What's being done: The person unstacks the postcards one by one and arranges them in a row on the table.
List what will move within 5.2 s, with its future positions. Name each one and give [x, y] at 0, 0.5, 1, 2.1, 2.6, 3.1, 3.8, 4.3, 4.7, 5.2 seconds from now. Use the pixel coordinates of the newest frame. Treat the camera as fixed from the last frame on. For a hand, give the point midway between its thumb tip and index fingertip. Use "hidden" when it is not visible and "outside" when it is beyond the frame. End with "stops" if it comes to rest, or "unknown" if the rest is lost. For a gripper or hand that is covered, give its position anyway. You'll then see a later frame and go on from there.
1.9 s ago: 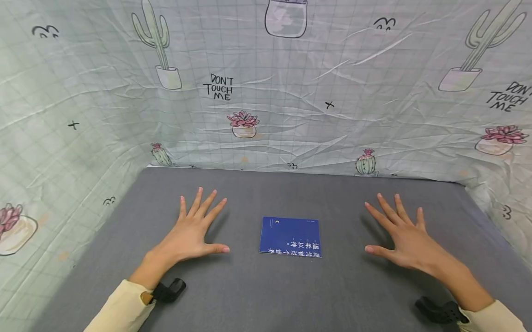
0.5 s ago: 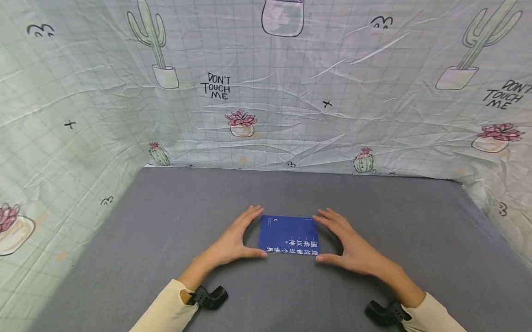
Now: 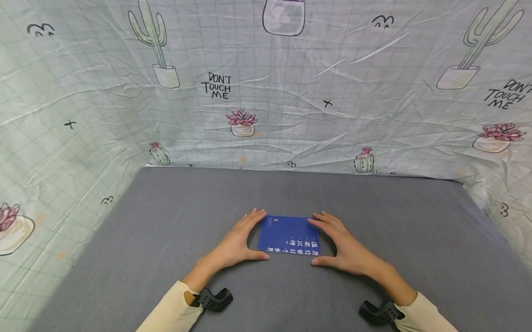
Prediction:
blue postcard with white text: [288, 234] [288, 235] [288, 233] [258, 213] [245, 207] [232, 201] [218, 196] [214, 199] stops
left hand: [265, 235] [266, 233] [266, 233] [235, 216] [223, 210] [211, 203] [199, 197] [195, 201] stops
right hand: [309, 242] [308, 240] [308, 238] [280, 217] [266, 210] [251, 204] [237, 198] [231, 200] [229, 202] unknown

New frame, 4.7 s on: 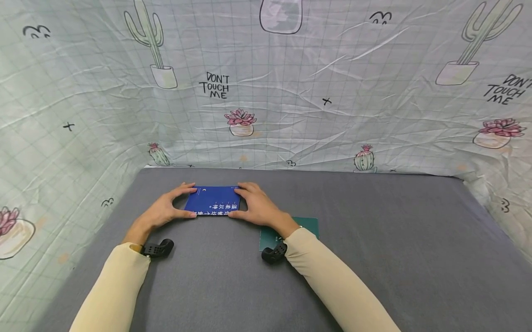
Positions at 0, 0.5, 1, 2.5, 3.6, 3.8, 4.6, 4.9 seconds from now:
left hand: [194, 203] [193, 204] [193, 205] [216, 205] [266, 231] [270, 232] [271, 238] [271, 239]

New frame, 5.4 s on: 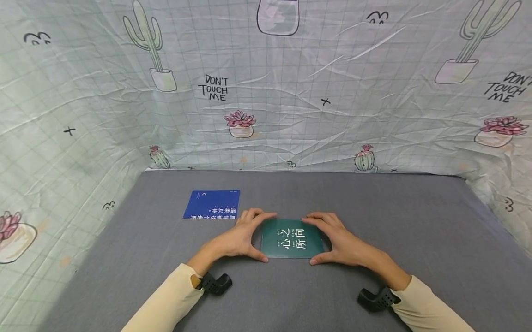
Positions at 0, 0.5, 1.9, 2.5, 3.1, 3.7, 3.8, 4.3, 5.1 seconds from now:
green postcard with four large characters: [292, 238] [292, 239] [292, 236] [290, 229] [281, 214] [273, 206] [272, 205] [269, 202] [266, 202]
left hand: [271, 238] [271, 238] [271, 236] [266, 228] [256, 216] [248, 208] [248, 207] stops
right hand: [304, 242] [304, 242] [304, 239] [305, 235] [300, 221] [290, 211] [289, 210] [285, 206] [281, 205]

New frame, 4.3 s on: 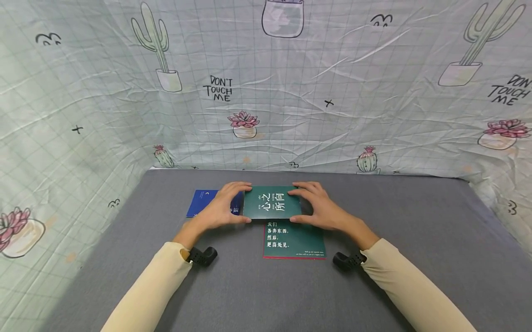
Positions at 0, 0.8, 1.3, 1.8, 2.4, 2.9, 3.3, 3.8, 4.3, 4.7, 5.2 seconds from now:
left hand: [249, 205] [248, 204] [248, 206] [247, 205] [248, 206] [247, 206] [253, 206] [269, 233] [271, 239] stops
right hand: [288, 207] [284, 205] [282, 206] [282, 207] [283, 207] [283, 207] [289, 206] [305, 224] [313, 238] [312, 243] [312, 244]

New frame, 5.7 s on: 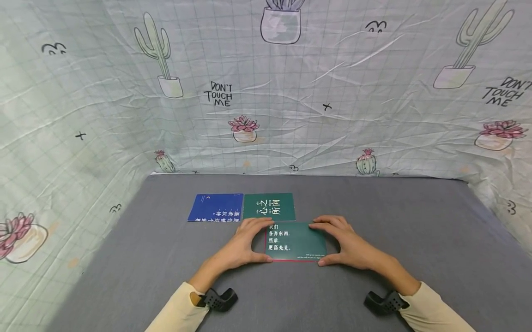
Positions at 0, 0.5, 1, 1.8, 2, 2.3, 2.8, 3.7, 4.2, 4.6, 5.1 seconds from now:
green postcard with lines of small text: [295, 241] [295, 240] [295, 243] [295, 241] [296, 243] [295, 245] [300, 231] [314, 203] [317, 204] stops
left hand: [272, 242] [273, 244] [273, 243] [273, 243] [276, 243] [278, 245] [280, 231] [293, 204] [295, 203] stops
right hand: [312, 246] [312, 246] [312, 246] [312, 246] [311, 246] [311, 246] [316, 237] [326, 206] [328, 205] stops

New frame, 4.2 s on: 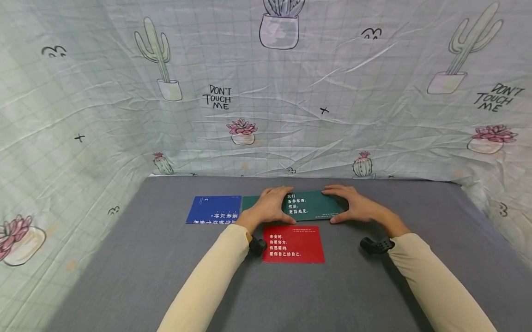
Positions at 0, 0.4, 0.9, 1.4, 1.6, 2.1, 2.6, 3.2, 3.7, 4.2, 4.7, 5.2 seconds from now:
right hand: [326, 206] [327, 207] [328, 207] [332, 207] [333, 207] [333, 209] [333, 209] [333, 210] [333, 210] [333, 209] [326, 220] [314, 242]

